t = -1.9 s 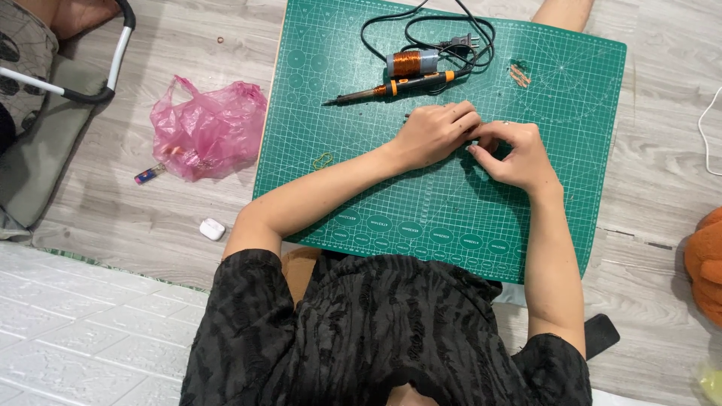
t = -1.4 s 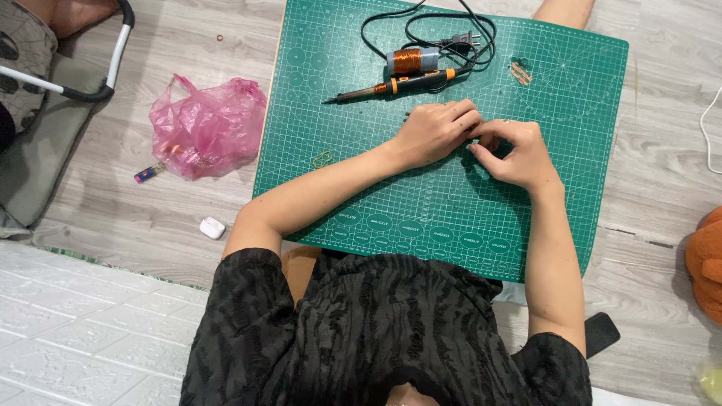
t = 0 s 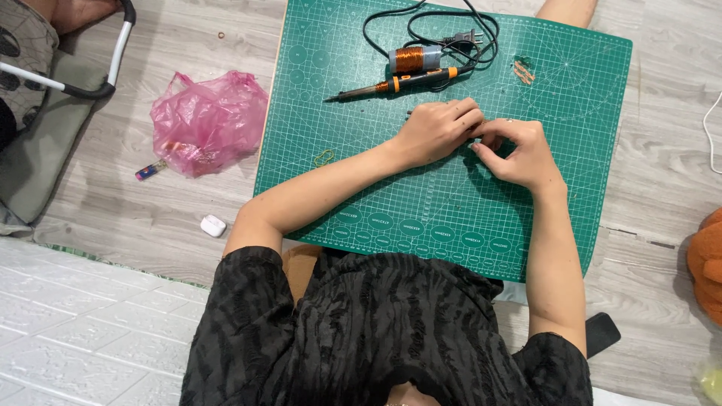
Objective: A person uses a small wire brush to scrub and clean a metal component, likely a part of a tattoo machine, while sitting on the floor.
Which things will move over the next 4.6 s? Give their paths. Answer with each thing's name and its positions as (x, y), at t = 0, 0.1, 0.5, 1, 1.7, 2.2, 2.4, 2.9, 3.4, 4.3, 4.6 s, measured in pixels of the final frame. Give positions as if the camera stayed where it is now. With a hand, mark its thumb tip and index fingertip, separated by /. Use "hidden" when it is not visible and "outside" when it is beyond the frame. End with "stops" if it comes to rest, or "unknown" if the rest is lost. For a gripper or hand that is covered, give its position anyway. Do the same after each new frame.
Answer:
small metal motor armature with copper windings: (476, 139) (476, 139) (476, 139) (477, 139) (476, 139) (476, 139) (476, 139) (476, 139) (476, 138) (482, 120) (478, 102)
left hand: (478, 122)/(470, 124) (478, 122)/(470, 124) (476, 123)/(471, 124) (477, 124)/(471, 124) (477, 122)/(468, 125) (479, 121)/(470, 125) (478, 121)/(470, 124) (478, 120)/(470, 125) (478, 120)/(470, 124) (479, 117)/(483, 107) (474, 109)/(479, 85)
right hand: (477, 145)/(477, 137) (477, 145)/(477, 137) (477, 145)/(477, 137) (477, 144)/(476, 138) (477, 144)/(477, 137) (477, 144)/(477, 136) (477, 144)/(478, 136) (477, 143)/(477, 135) (477, 143)/(478, 135) (479, 138)/(476, 137) (482, 122)/(479, 112)

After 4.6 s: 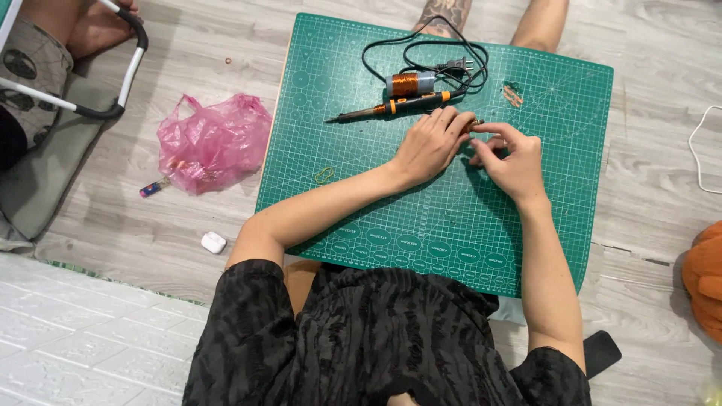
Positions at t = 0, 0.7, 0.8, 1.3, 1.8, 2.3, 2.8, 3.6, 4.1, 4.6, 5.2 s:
small metal motor armature with copper windings: (470, 126) (476, 122) (477, 125) (477, 129) (479, 154) (474, 152) (484, 151) (480, 158) (483, 165) (490, 154) (469, 138)
left hand: (467, 132)/(471, 111) (470, 129)/(482, 101) (470, 129)/(482, 104) (473, 144)/(483, 116) (477, 157)/(482, 149) (476, 156)/(488, 143) (487, 152)/(478, 143) (475, 158)/(477, 153) (478, 163)/(477, 164) (485, 154)/(484, 154) (470, 141)/(481, 119)
right hand: (474, 144)/(472, 135) (476, 136)/(472, 131) (478, 134)/(474, 130) (475, 129)/(481, 119) (488, 128)/(485, 121) (491, 117)/(496, 125) (485, 121)/(486, 130) (496, 110)/(499, 95) (496, 112)/(497, 102) (496, 111)/(496, 106) (476, 133)/(477, 125)

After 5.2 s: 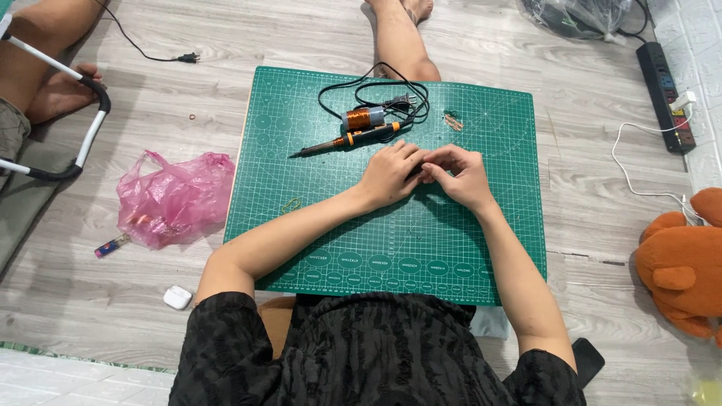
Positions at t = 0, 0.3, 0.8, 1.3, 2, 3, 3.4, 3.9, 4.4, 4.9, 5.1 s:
small metal motor armature with copper windings: (420, 171) (416, 170) (427, 164) (428, 165) (427, 159) (448, 186) (445, 187) (440, 178) (424, 178) (436, 176) (439, 177)
left hand: (421, 175)/(428, 155) (419, 169)/(423, 161) (419, 177)/(430, 153) (424, 181)/(432, 152) (417, 169)/(427, 147) (434, 188)/(451, 175) (435, 193)/(440, 180) (443, 184)/(431, 177) (432, 186)/(426, 160) (429, 181)/(410, 180) (430, 179)/(410, 179)
right hand: (425, 166)/(424, 159) (421, 170)/(421, 163) (422, 172)/(425, 171) (429, 170)/(433, 168) (429, 173)/(432, 169) (443, 152)/(439, 147) (440, 151)/(438, 148) (433, 163)/(435, 158) (427, 186)/(431, 164) (426, 200)/(428, 162) (426, 200)/(428, 163)

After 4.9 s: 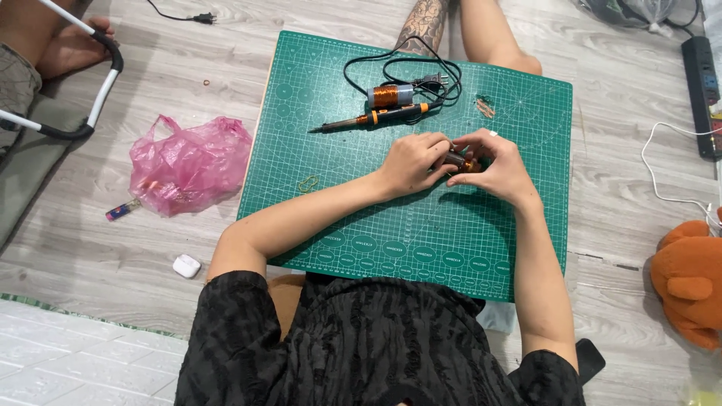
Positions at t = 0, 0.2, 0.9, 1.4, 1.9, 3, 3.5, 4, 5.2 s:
left hand: (454, 165)/(434, 162) (455, 163)/(433, 162) (459, 164)/(443, 160) (459, 165)/(446, 160) stops

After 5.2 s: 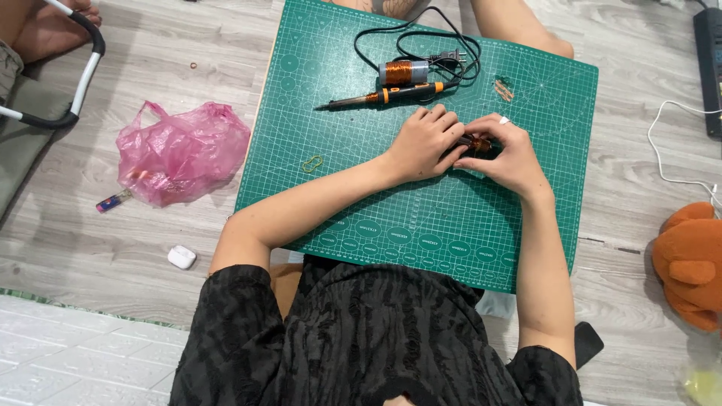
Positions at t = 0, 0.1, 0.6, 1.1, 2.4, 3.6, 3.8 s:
small metal motor armature with copper windings: (477, 143) (478, 143) (475, 141) (474, 143) (484, 130) (473, 112) (478, 119)
left hand: (466, 146)/(454, 137) (466, 145)/(454, 137) (466, 145)/(454, 135) (460, 151)/(456, 135) (457, 139)/(477, 115) (460, 126)/(470, 99) (467, 127)/(479, 102)
right hand: (455, 163)/(464, 133) (456, 163)/(464, 132) (456, 162)/(462, 132) (464, 162)/(485, 143) (471, 144)/(487, 127) (478, 137)/(470, 132) (486, 139)/(476, 136)

